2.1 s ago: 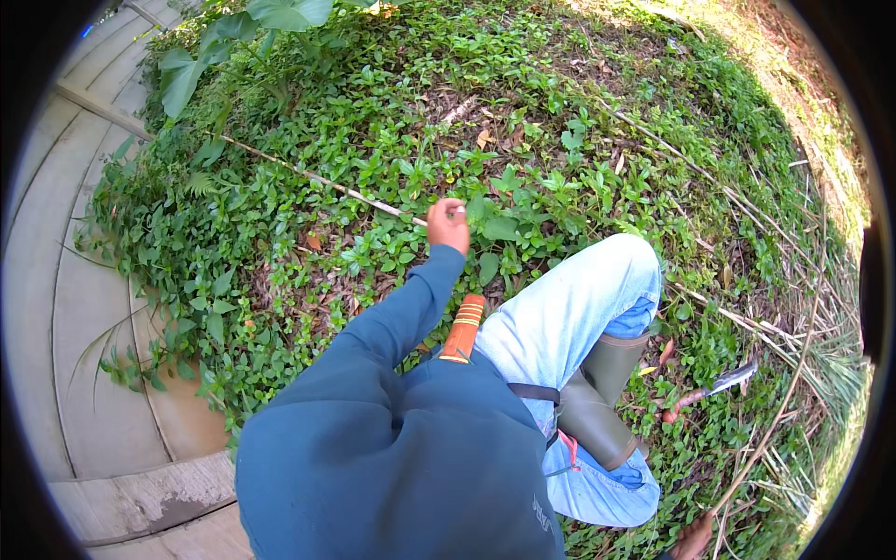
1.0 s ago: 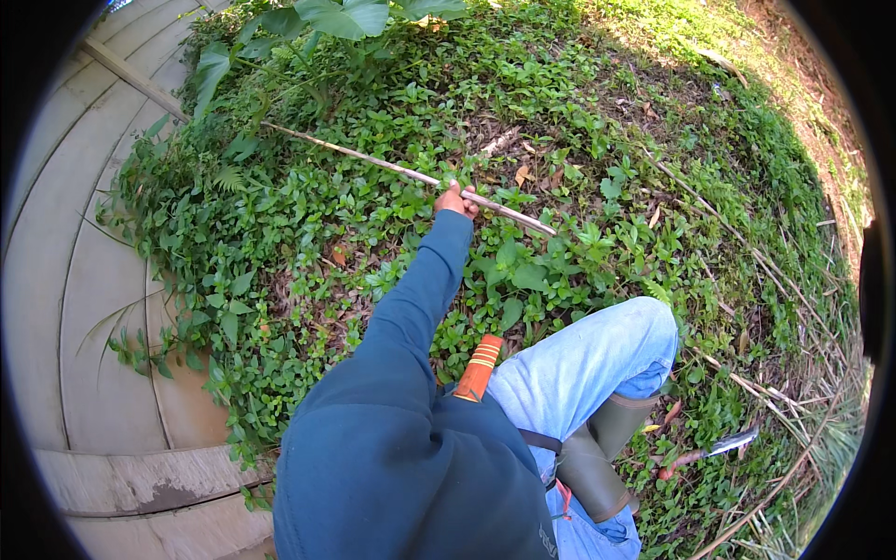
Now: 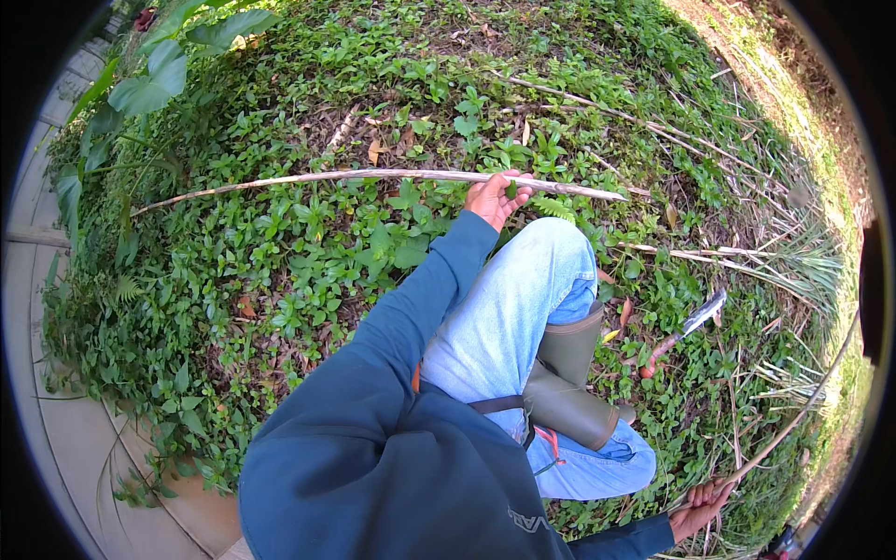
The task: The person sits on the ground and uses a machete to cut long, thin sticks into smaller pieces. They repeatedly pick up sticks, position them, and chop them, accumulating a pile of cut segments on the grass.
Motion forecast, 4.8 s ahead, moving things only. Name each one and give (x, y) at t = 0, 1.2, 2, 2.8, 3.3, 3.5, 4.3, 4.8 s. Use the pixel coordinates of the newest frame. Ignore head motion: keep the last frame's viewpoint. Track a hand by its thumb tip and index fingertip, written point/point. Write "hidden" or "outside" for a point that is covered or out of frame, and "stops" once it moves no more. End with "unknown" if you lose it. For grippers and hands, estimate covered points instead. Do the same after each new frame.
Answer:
long dry brownish cane stick: (385, 174) (437, 181) (518, 168) (487, 151) (415, 96) (368, 147) (371, 148) (261, 138)
long pale cane stalk: (798, 417) (704, 338) (716, 254) stops
left hand: (505, 178)/(515, 174) (480, 184)/(485, 185) (551, 169)/(559, 173) (563, 158)/(560, 151) (565, 100)/(557, 89) (584, 157)/(583, 152) (296, 143)/(311, 139) (142, 206)/(109, 200)
right hand: (733, 487)/(723, 481) (711, 324)/(708, 327) (631, 254)/(618, 245) (622, 174)/(605, 175) (620, 185)/(655, 182) (635, 158)/(646, 127) (666, 190)/(675, 191) (476, 170)/(487, 152)

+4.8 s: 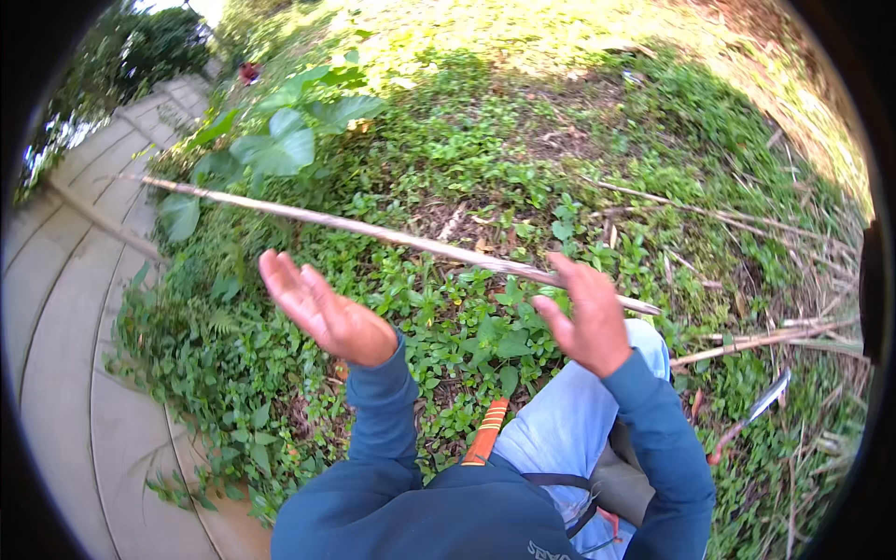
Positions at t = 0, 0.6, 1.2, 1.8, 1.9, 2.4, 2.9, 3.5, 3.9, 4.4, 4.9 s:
machete with brown wooden handle: (752, 414) (764, 417) (764, 411) (758, 398) (757, 405) (747, 406) (779, 426) (668, 344) (702, 342) (737, 336) (681, 350)
long pale cane stalk: (756, 342) (756, 342) (799, 302) (761, 294) (762, 303) (769, 302) (785, 343) (746, 307) (752, 306) (754, 305) (751, 289)
left hand: (304, 277)/(265, 261) (670, 330)/(672, 325) (730, 304)/(725, 301) (649, 282)/(641, 294) (641, 287)/(633, 299) (649, 277)/(646, 289) (704, 330)/(707, 346) (651, 306)/(656, 310) (648, 306)/(657, 310) (649, 302)/(657, 310) (650, 305)/(649, 304)
right hand: (575, 280)/(584, 265) (732, 439)/(732, 436) (727, 434)/(726, 432) (723, 415)/(740, 415) (721, 420)/(741, 419) (737, 412)/(727, 422) (739, 453)/(739, 453) (674, 402)/(686, 398) (701, 397)/(711, 397) (717, 385)/(725, 387) (693, 409)/(703, 407)

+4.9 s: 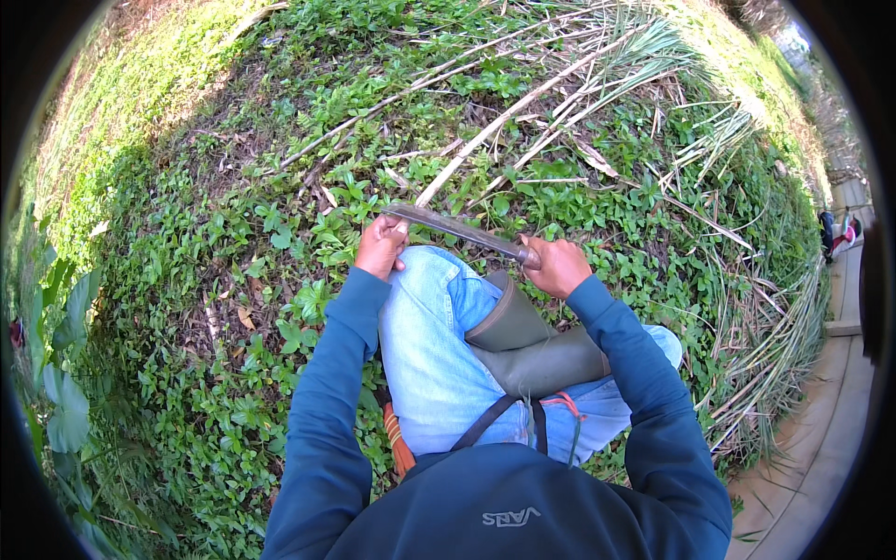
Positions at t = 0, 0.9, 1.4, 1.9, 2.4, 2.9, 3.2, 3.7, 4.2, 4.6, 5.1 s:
machete with brown wooden handle: (469, 234) (472, 208) (459, 229) (516, 180) (452, 227) (523, 188) (506, 201) (569, 248) stops
long pale cane stalk: (496, 125) (492, 132) (489, 132) (502, 138) (498, 140) (503, 139) (478, 151) (458, 160) (467, 156) (472, 149) (542, 133)
left hand: (406, 225)/(406, 224) (397, 223)/(402, 224) (391, 224)/(397, 224) (397, 217)/(409, 226) (388, 210)/(402, 227) (393, 213)/(406, 230) (393, 215)/(405, 226) (384, 214)/(397, 222) (386, 208)/(398, 218) (385, 209)/(396, 218) (427, 221)/(428, 237)
right hand: (530, 264)/(538, 255) (526, 245)/(533, 237) (524, 255)/(531, 244) (542, 231)/(552, 227) (501, 271)/(508, 261) (540, 237)/(550, 231) (534, 246)/(544, 243) (527, 303)/(518, 309) (574, 286)/(572, 286) (543, 265)/(551, 257) (555, 290)/(554, 285)

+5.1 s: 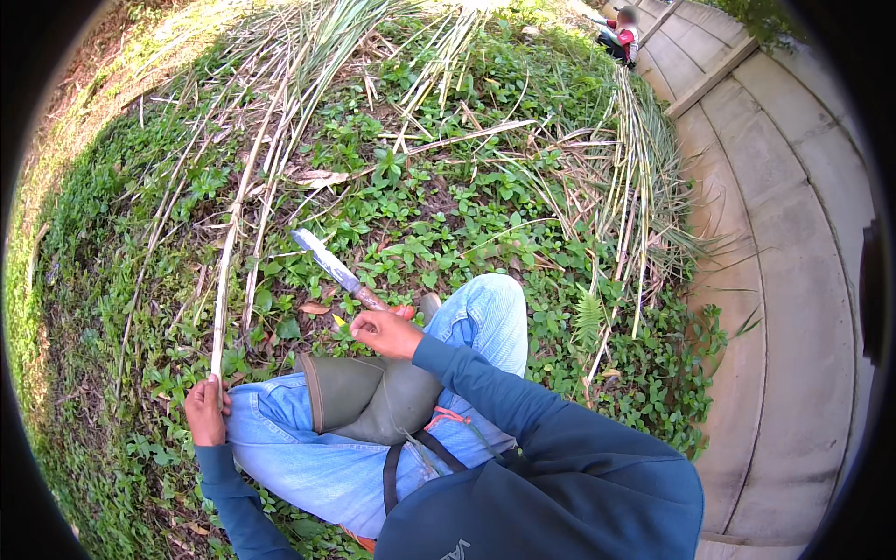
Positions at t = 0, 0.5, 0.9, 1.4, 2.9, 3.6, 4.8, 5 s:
long pale cane stalk: (235, 217) (314, 212) (316, 220) (316, 229) (322, 183) (326, 183) (329, 187) (327, 199)
left hand: (209, 376)/(222, 385) (329, 345)/(340, 353) (333, 345)/(341, 353) (335, 353)/(337, 360) (324, 355)/(334, 361) (325, 350)/(336, 357) (344, 352)/(349, 354) (347, 351)/(352, 353)
right hand: (351, 333)/(351, 327) (333, 322)/(333, 331) (331, 330)/(335, 335) (334, 337)/(341, 344) (327, 334)/(327, 339) (329, 327)/(330, 328) (345, 361)/(360, 358) (351, 359)/(364, 357)

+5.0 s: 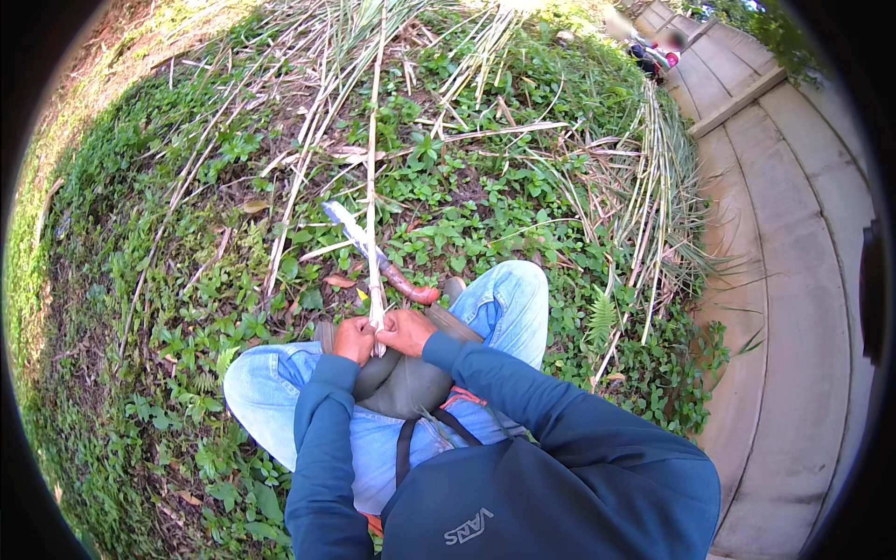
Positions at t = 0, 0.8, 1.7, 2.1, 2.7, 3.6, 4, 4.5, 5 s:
machete with brown wooden handle: (375, 256) (375, 256) (375, 256) (375, 256) (375, 256) (375, 256) (375, 256) (372, 251) (366, 280)
long pale cane stalk: (371, 175) (376, 201) (370, 204) (373, 202) (382, 190) (387, 155) (358, 157) (344, 156) (323, 169)
left hand: (373, 325)/(377, 328) (378, 325)/(379, 319) (375, 332)/(376, 326) (379, 326)/(376, 323) (355, 274)/(354, 269) (296, 276)/(286, 262) (346, 292)/(354, 294) (325, 300)/(335, 301) (309, 301)/(325, 300)
right hand: (378, 333)/(391, 332) (389, 330)/(397, 331) (377, 331)/(386, 337) (381, 320)/(381, 326) (398, 302)/(395, 313) (403, 298)/(404, 319) (371, 324)/(361, 336) (388, 285)/(394, 269) (400, 343)/(408, 330)

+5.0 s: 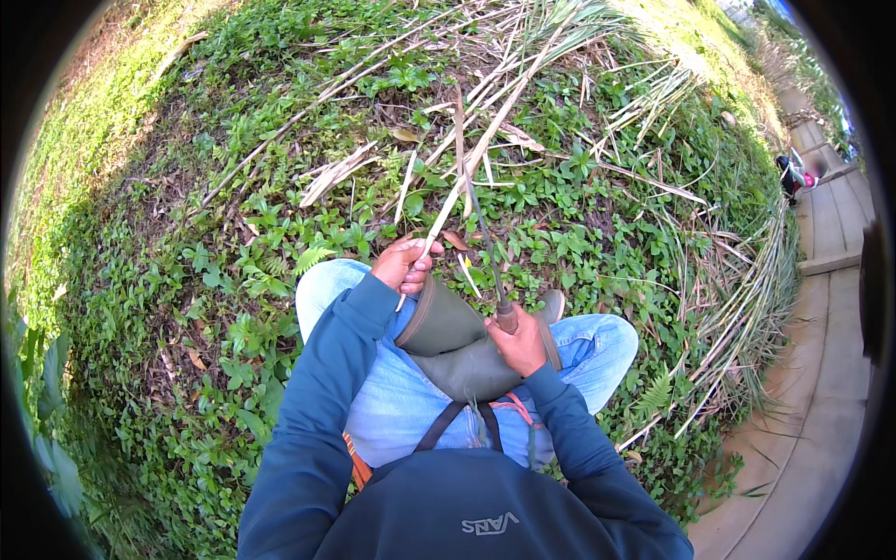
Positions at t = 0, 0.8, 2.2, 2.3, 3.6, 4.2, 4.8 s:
machete with brown wooden handle: (489, 249) (471, 223) (417, 229) (458, 175) (451, 155) (418, 210) (397, 207)
long pale cane stalk: (490, 132) (473, 131) (421, 134) (428, 131) (411, 129) (398, 144) (407, 109)
left hand: (422, 242)/(437, 249) (398, 260)/(407, 269) (320, 268)/(318, 260) (323, 268)/(322, 257) (317, 278)/(315, 260) (290, 297)/(290, 285) (273, 283)/(282, 289)
right hand: (487, 321)/(499, 314) (531, 244)/(540, 237) (484, 246)/(492, 238) (494, 230)/(504, 223) (499, 198)/(510, 189) (486, 221)/(492, 210) (450, 238)/(466, 221)

